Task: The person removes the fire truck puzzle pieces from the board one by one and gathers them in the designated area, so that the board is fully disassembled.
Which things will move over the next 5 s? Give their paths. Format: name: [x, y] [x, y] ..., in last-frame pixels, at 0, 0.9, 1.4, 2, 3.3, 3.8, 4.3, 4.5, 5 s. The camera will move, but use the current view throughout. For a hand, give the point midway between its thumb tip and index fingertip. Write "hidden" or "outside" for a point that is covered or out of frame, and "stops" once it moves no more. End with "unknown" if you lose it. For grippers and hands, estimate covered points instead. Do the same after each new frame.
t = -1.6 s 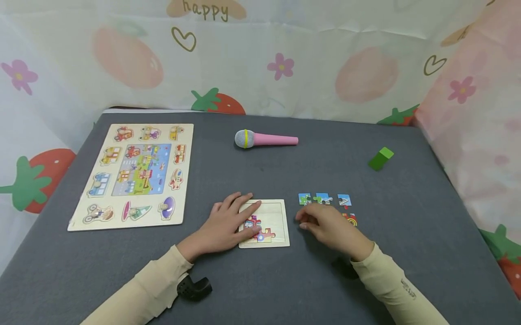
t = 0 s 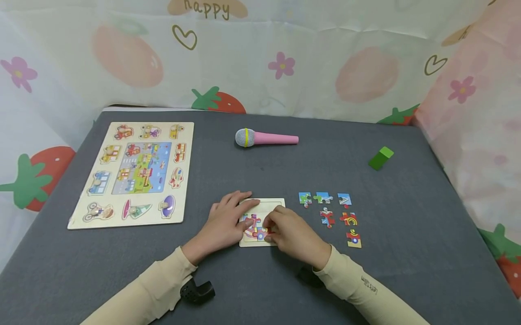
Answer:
red jigsaw piece with wheel: [261, 235] [262, 233] [309, 228] [332, 238] stops
right hand: [262, 228] [264, 226] [307, 219] [328, 226] [255, 217] [252, 217] [253, 213] stops

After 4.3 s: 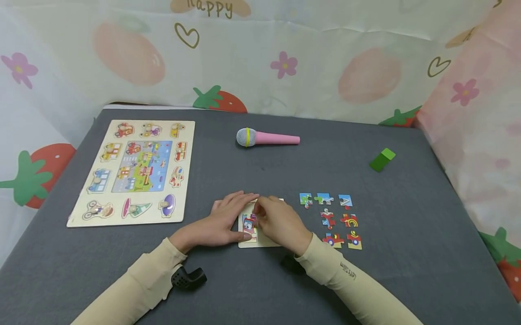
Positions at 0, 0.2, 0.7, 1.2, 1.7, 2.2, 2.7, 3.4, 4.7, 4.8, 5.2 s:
jigsaw piece with truck window: [250, 221] [250, 221] [250, 222] [260, 220] [259, 221] [280, 215] [309, 219] stops
right hand: [253, 213] [252, 212] [253, 212] [269, 207] [261, 217] [282, 213] [308, 218] [305, 215] [253, 230] stops

